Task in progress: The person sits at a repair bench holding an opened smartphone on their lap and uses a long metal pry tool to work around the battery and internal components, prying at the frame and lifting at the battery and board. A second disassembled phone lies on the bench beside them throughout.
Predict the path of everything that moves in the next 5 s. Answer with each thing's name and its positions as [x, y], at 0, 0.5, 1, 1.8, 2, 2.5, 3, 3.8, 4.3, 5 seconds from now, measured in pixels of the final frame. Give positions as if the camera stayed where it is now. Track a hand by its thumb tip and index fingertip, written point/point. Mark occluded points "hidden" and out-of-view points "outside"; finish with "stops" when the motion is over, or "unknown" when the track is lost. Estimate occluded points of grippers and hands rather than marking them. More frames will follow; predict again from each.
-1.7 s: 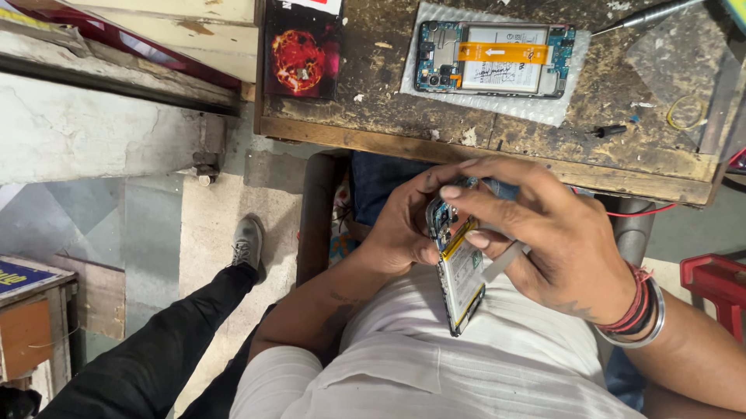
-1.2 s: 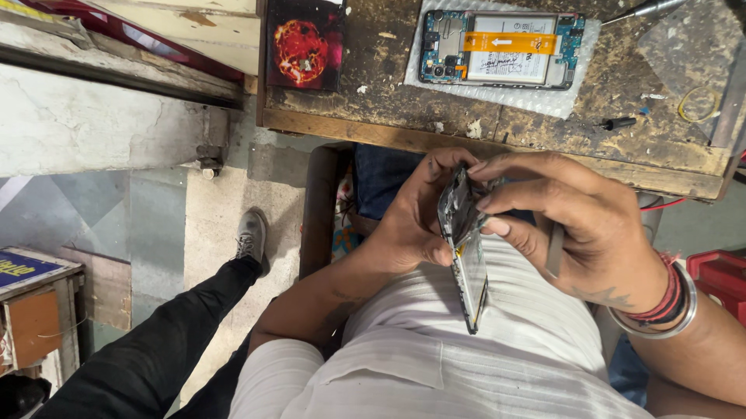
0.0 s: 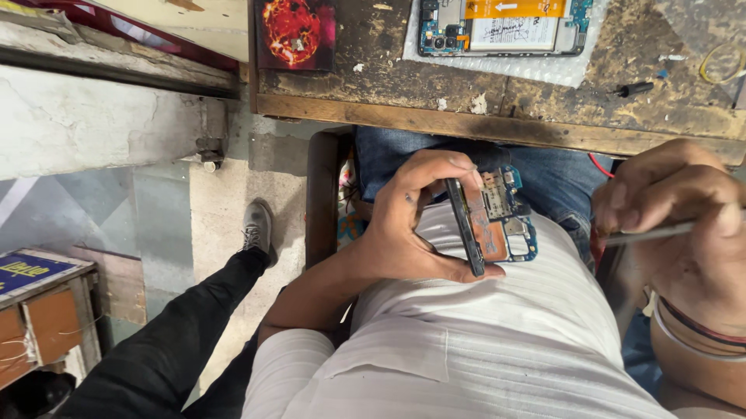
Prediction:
opened smartphone with yellow-edged battery: [472, 227] [460, 235] [464, 239] [465, 240] [464, 240] [465, 238] [465, 238] [497, 228] [493, 231] [479, 240]
long metal tweezers (pry tool): [653, 234] [637, 272] [601, 303] [582, 303] [579, 302] [573, 303] [571, 301] [614, 282] [611, 286] [586, 305]
left hand: [492, 278]/[462, 168] [477, 262]/[448, 190] [475, 265]/[461, 204] [473, 262]/[463, 209] [471, 250]/[462, 207] [472, 256]/[461, 208] [473, 255]/[461, 210] [500, 252]/[499, 191] [503, 254]/[494, 194] [491, 260]/[478, 206]
right hand: [724, 211]/[641, 229] [631, 286]/[622, 272] [550, 299]/[532, 284] [545, 290]/[519, 269] [543, 292]/[518, 268] [546, 289]/[517, 264] [544, 284]/[517, 262] [561, 264]/[544, 249] [555, 273]/[544, 258] [552, 282]/[531, 263]

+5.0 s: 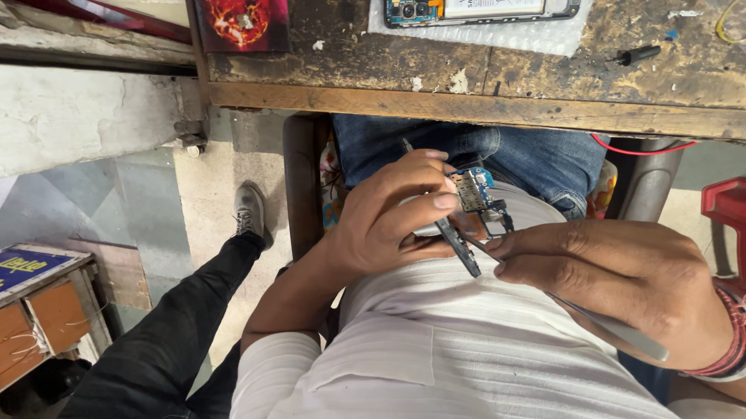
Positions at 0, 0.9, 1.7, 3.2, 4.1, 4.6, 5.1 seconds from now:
opened smartphone with yellow-edged battery: [456, 233] [479, 225] [454, 235] [452, 226] [446, 210] [423, 200] [382, 196]
long metal tweezers (pry tool): [569, 303] [591, 288] [561, 305] [547, 305] [651, 252] [650, 233] [634, 222]
left hand: [472, 251]/[451, 199] [482, 246]/[475, 187] [464, 251]/[450, 199] [459, 252]/[449, 188] [457, 246]/[442, 152] [432, 257]/[421, 147] [354, 227]/[380, 86]
right hand: [534, 277]/[511, 258] [544, 267]/[522, 250] [537, 292]/[500, 258] [534, 278]/[483, 248] [612, 255]/[616, 246] [688, 247]/[677, 223] [655, 239]/[649, 211]

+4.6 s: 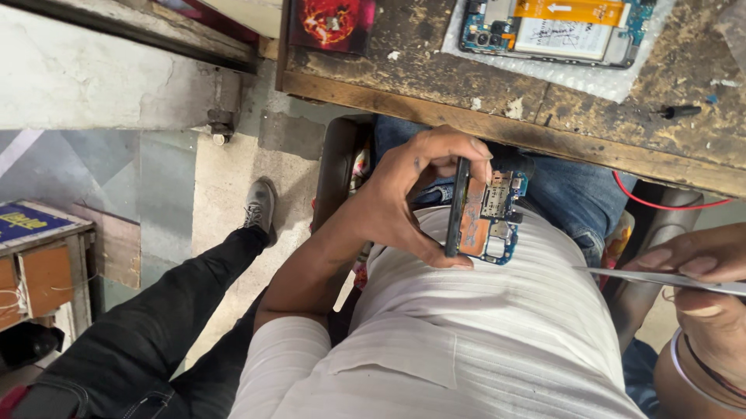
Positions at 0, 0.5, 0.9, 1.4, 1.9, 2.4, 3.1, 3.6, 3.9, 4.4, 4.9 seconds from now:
opened smartphone with yellow-edged battery: [464, 209] [427, 199] [435, 207] [454, 207] [459, 217] [460, 223] [460, 226] [462, 228] [464, 228] [472, 228] [479, 223]
long metal tweezers (pry tool): [664, 278] [651, 265] [649, 268] [675, 292] [654, 259] [525, 239] [514, 227] hidden hidden hidden hidden
left hand: [460, 266]/[473, 160] [398, 222]/[441, 102] [416, 234]/[459, 116] [451, 267]/[469, 145] [455, 279]/[482, 163] [458, 282]/[485, 169] [461, 284]/[492, 170] [465, 289]/[497, 175] [467, 288]/[501, 177] [472, 291]/[507, 173] [485, 287]/[518, 168]
right hand: [700, 296]/[691, 272] [671, 282]/[666, 256] [651, 275]/[642, 258] [612, 274]/[605, 256] [697, 314]/[673, 277] [609, 274]/[557, 240] [582, 274]/[522, 234] [560, 270]/[528, 231] [561, 269]/[531, 234] [586, 288]/[540, 226] [631, 273]/[561, 224]

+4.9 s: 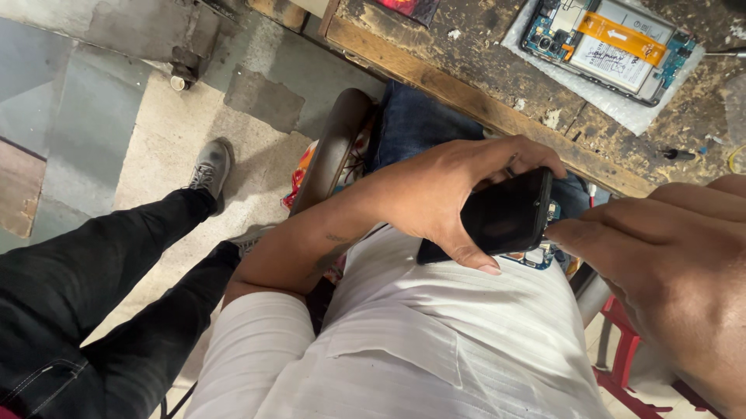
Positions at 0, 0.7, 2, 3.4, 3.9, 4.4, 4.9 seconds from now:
opened smartphone with yellow-edged battery: [499, 216] [505, 213] [505, 217] [509, 234] [510, 234] [495, 221] [500, 229]
left hand: [492, 278]/[549, 170] [495, 274]/[559, 165] [495, 277]/[561, 163] [482, 223]/[549, 145] [480, 213]/[535, 160] [460, 176]/[501, 187] [478, 180]/[519, 195]
right hand: [618, 283]/[566, 231] [622, 271]/[571, 224] [622, 266]/[571, 224] [544, 215]/[569, 174] [538, 212]/[562, 179] [546, 215]/[552, 170] [549, 226]/[532, 172]

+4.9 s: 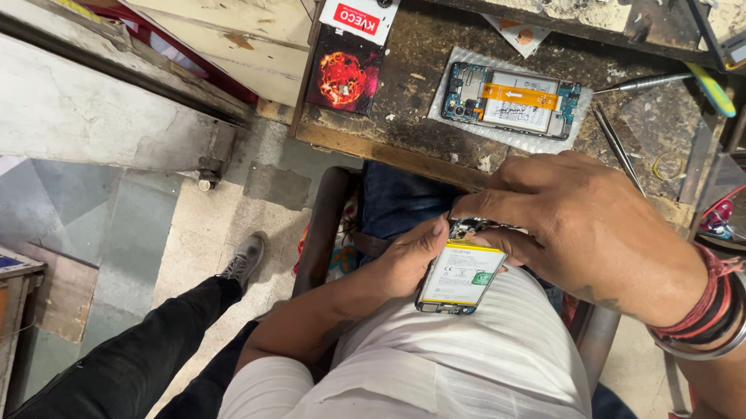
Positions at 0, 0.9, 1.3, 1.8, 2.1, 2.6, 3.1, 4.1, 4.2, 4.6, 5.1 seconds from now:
opened smartphone with yellow-edged battery: [462, 263] [464, 261] [467, 259] [474, 259] [477, 260] [484, 258] [485, 259] [485, 261] [485, 262] [482, 259] [470, 259]
left hand: [440, 223]/[485, 231] [446, 221]/[494, 217] [460, 225]/[486, 217] [471, 214]/[475, 206] [472, 215]/[476, 206] [484, 210]/[480, 205] [484, 212]/[483, 207] [487, 214]/[483, 214] [487, 214]/[479, 217] [470, 218]/[469, 182] [458, 202]/[467, 214]
right hand: [490, 252]/[460, 209] [468, 221]/[467, 200] [472, 226]/[467, 203] [478, 215]/[481, 197] [479, 209]/[484, 198] [485, 209]/[490, 192] [486, 210]/[492, 196] [485, 209]/[494, 187] [486, 208]/[492, 187] [500, 209]/[486, 191] [489, 221]/[479, 198]

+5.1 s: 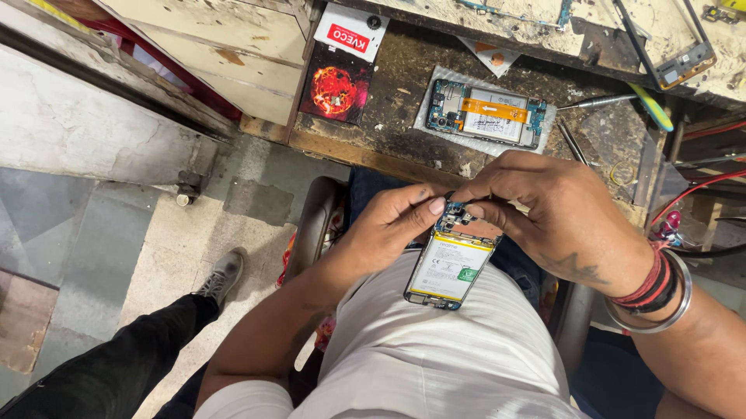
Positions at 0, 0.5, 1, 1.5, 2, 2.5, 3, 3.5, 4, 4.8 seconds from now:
opened smartphone with yellow-edged battery: [453, 255] [446, 257] [445, 259] [444, 257] [444, 250] [422, 231] [433, 183] [443, 254] [451, 260] [451, 254]
left hand: [441, 204]/[449, 216] [434, 208]/[444, 203] [436, 209]/[439, 204] [431, 207]/[429, 211] [433, 199]/[427, 201] [402, 184]/[392, 187] [439, 172]/[428, 172] [409, 205]/[404, 200] [437, 220]/[436, 211] [443, 228]/[447, 206]
right hand: [471, 216]/[461, 196] [462, 214]/[448, 197] [455, 222]/[447, 196] [447, 222]/[442, 196] [449, 211]/[444, 187] [435, 212]/[429, 191] [438, 200]/[430, 184] [455, 222]/[451, 198] [455, 228]/[451, 205] [466, 214]/[457, 195]

